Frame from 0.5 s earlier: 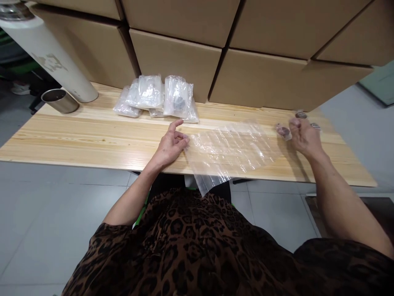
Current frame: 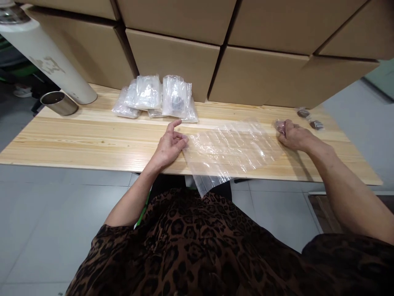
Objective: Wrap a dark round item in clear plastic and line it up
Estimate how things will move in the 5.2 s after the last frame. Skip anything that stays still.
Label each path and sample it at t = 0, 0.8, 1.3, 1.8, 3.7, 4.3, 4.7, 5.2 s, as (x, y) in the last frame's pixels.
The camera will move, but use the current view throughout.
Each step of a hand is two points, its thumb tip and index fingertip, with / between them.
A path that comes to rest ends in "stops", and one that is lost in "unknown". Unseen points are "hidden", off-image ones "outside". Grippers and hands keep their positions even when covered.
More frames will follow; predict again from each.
dark round item in pinkish wrapper: (281, 127) (280, 130) (279, 130) (283, 119) (209, 151) (204, 135) (214, 138) (220, 137)
clear plastic bag: (229, 149) (230, 149) (230, 150) (232, 150) (226, 157) (229, 142) (225, 135) (224, 140)
left hand: (188, 141)/(181, 122) (188, 140)/(181, 122) (188, 140)/(182, 122) (189, 140)/(181, 122) (213, 139)/(210, 142) (215, 132)/(204, 131) (217, 156)/(213, 133) (217, 134)/(212, 129)
right hand: (279, 134)/(283, 127) (277, 132)/(282, 130) (277, 135)/(277, 129) (276, 123)/(284, 124) (198, 151)/(202, 149) (213, 147)/(208, 133) (206, 146)/(205, 129) (210, 144)/(209, 130)

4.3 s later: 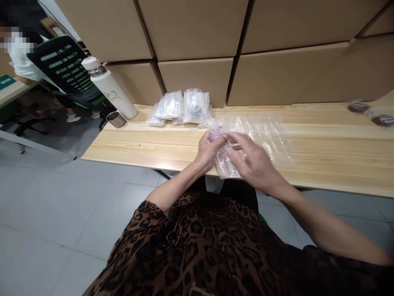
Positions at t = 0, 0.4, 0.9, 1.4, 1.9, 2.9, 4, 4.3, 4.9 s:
dark round item in pinkish wrapper: (217, 136) (226, 137) (233, 137) (229, 138) (234, 134) (231, 135) (217, 115) (208, 114) (235, 141)
clear plastic bag: (246, 142) (242, 136) (240, 141) (228, 133) (233, 124) (230, 126) (221, 119) (213, 119) (236, 138)
left hand: (231, 134)/(221, 133) (232, 156)/(229, 134) (232, 135)/(228, 131) (231, 130)/(226, 130) (228, 127)/(230, 129) (223, 125)/(235, 132) (216, 109)/(216, 108) (213, 109)/(206, 106) (237, 142)/(236, 137)
right hand: (227, 147)/(224, 134) (221, 147)/(223, 131) (226, 144)/(226, 132) (230, 149)/(230, 128) (232, 146)/(232, 125) (231, 149)/(233, 125) (238, 142)/(247, 139) (229, 164)/(228, 178) (243, 135)/(228, 134)

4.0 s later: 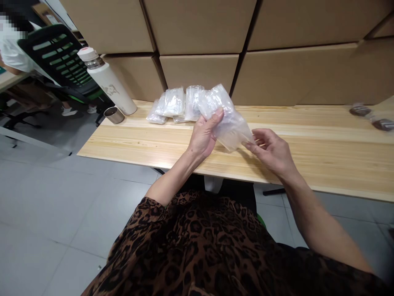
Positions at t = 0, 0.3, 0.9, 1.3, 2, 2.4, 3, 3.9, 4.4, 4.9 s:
dark round item in pinkish wrapper: (220, 113) (212, 112) (239, 141) (235, 136) hidden hidden hidden hidden hidden hidden
clear plastic bag: (224, 118) (217, 117) (240, 138) (234, 134) (238, 107) (231, 115) (229, 115) (228, 114) (222, 116) (226, 115)
left hand: (220, 108)/(220, 106) (218, 107)/(210, 104) (241, 143)/(240, 137) (238, 131)/(232, 127) (230, 123)/(235, 101) (225, 123)/(230, 112) (224, 123)/(231, 113) (221, 110)/(226, 109) (212, 89)/(216, 86) (193, 104)/(196, 103)
right hand: (241, 142)/(249, 139) (232, 165)/(230, 178) (247, 135)/(231, 134) (242, 135)/(229, 132) (231, 105)/(240, 107) (230, 111)/(228, 109) (229, 114)/(223, 112) (229, 115)/(224, 106) (224, 119)/(219, 113) (225, 120)/(223, 108)

